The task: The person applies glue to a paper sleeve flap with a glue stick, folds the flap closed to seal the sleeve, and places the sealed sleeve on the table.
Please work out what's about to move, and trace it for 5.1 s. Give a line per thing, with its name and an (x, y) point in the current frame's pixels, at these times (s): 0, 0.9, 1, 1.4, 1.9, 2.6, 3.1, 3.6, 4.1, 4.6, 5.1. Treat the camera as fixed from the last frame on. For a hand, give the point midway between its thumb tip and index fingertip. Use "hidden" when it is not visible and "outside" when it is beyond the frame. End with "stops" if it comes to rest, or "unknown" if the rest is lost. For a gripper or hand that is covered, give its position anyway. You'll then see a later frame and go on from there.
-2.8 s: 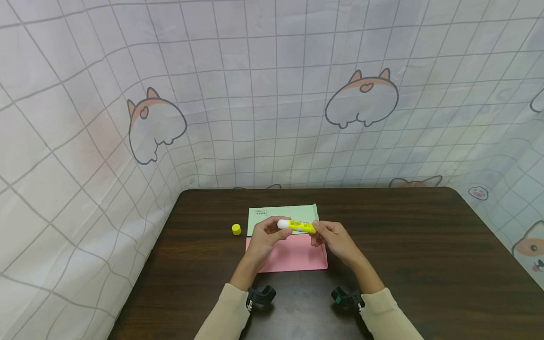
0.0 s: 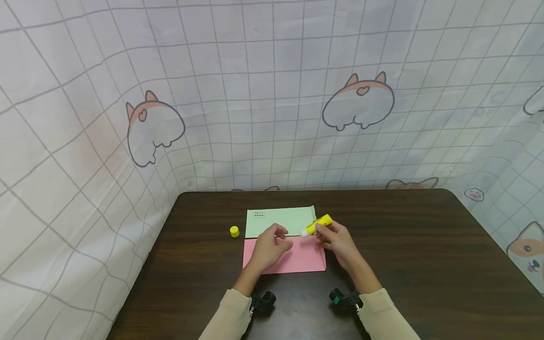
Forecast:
yellow glue stick: (317, 225) (321, 228) (322, 228) (321, 228) (320, 229) (321, 229) (322, 234) (322, 240) (322, 245) (322, 249) (321, 251)
left hand: (289, 235) (294, 250) stops
right hand: (314, 223) (317, 225) (317, 225) (316, 225) (316, 227) (315, 229) (316, 234) (317, 240) (317, 244) (317, 247) (317, 249)

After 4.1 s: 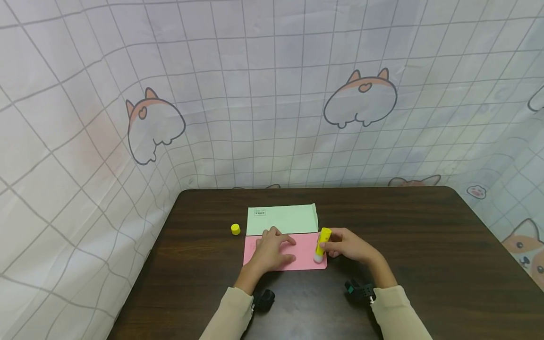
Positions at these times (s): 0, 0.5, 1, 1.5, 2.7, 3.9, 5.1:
yellow glue stick: (323, 244) (323, 247) (322, 249) (323, 244) (323, 232) (324, 229) (324, 238)
right hand: (319, 242) (319, 245) (318, 247) (318, 243) (318, 231) (319, 228) (319, 235)

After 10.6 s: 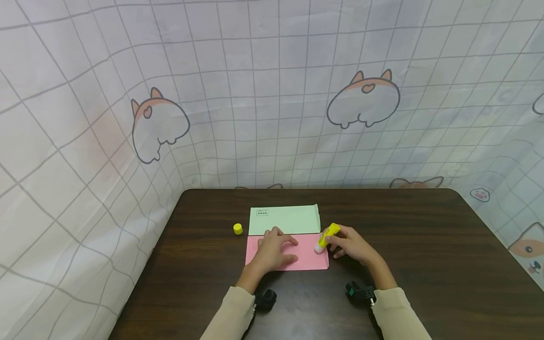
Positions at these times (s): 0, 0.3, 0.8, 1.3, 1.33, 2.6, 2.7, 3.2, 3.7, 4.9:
yellow glue stick: (327, 237) (327, 241) (327, 246) (326, 249) (326, 249) (327, 231) (327, 231) (328, 230) (328, 231) (327, 243)
right hand: (321, 234) (322, 237) (323, 243) (322, 246) (322, 246) (320, 230) (320, 230) (321, 230) (321, 231) (322, 239)

